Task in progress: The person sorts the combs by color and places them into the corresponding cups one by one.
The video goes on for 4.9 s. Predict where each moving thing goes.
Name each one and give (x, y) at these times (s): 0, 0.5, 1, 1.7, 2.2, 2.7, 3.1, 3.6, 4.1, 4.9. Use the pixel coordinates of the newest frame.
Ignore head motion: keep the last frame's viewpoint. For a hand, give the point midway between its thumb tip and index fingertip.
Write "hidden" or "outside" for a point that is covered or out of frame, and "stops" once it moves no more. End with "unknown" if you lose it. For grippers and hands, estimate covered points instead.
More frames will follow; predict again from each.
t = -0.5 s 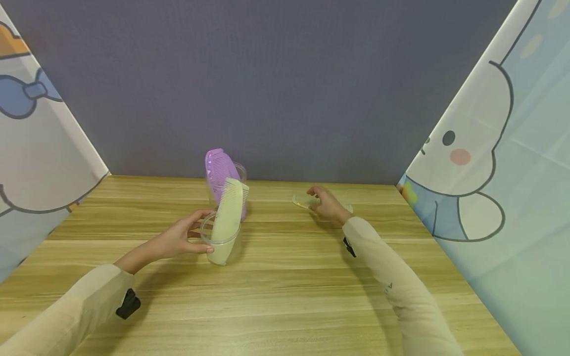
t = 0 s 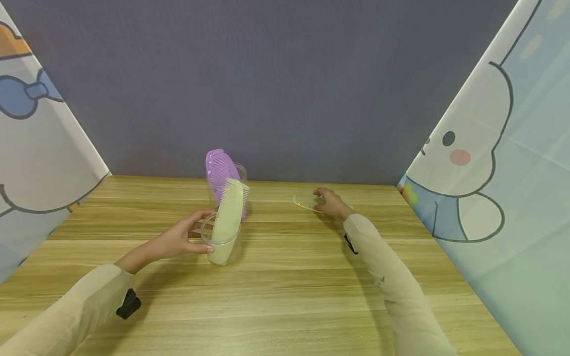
pale yellow comb with printed decoration: (320, 207) (320, 207) (320, 207) (322, 205) (322, 207) (321, 208) (320, 205) (315, 199) (305, 193) (279, 193)
right hand: (313, 202) (313, 204) (313, 203) (313, 202) (314, 202) (315, 202) (316, 196) (310, 187) (303, 179) (279, 180)

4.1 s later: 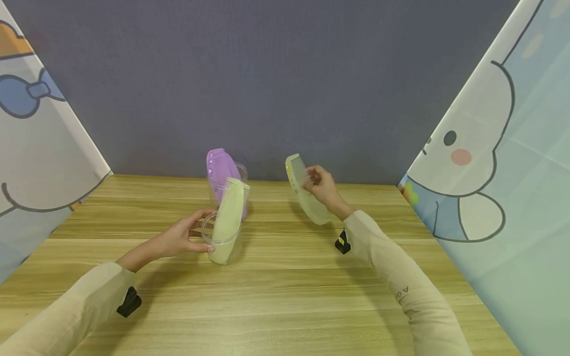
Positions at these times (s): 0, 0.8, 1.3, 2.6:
pale yellow comb with printed decoration: (305, 192) (280, 192) (269, 186) (235, 183)
right hand: (303, 179) (279, 179) (270, 172) (241, 172)

